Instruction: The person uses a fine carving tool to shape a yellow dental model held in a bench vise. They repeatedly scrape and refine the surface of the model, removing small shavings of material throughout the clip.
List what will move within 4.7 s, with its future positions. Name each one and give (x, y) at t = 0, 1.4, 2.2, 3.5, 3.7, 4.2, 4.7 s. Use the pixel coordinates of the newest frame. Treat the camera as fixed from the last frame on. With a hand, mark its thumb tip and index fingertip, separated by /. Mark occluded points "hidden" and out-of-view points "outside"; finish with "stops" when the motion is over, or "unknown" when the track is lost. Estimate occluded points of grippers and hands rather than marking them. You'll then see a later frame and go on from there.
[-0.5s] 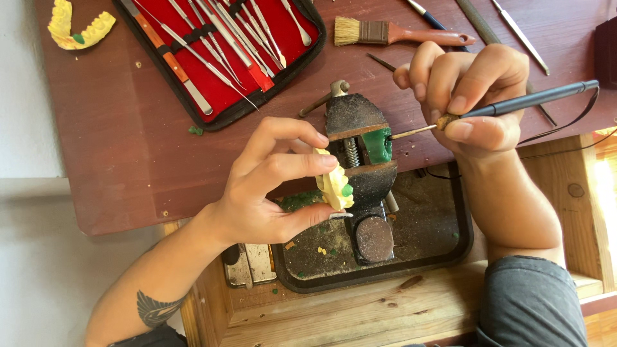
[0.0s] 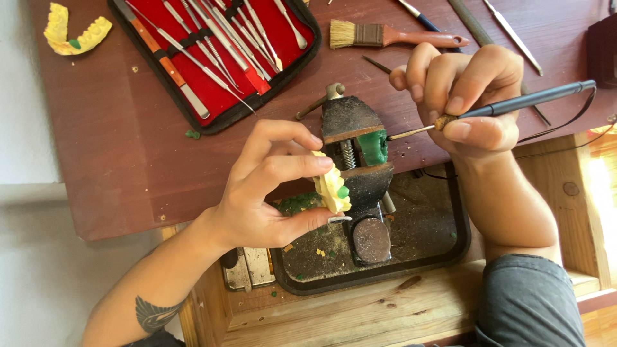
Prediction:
dark blue corded wax carving pen: (504, 106) (468, 167) (455, 167) stops
left hand: (338, 206)/(325, 166) (329, 206)/(335, 159) stops
right hand: (453, 133)/(461, 109) (416, 192)/(426, 176) (414, 188)/(423, 169) (413, 189)/(422, 170) (414, 189)/(423, 170) (413, 187)/(424, 168) (408, 183)/(421, 168)

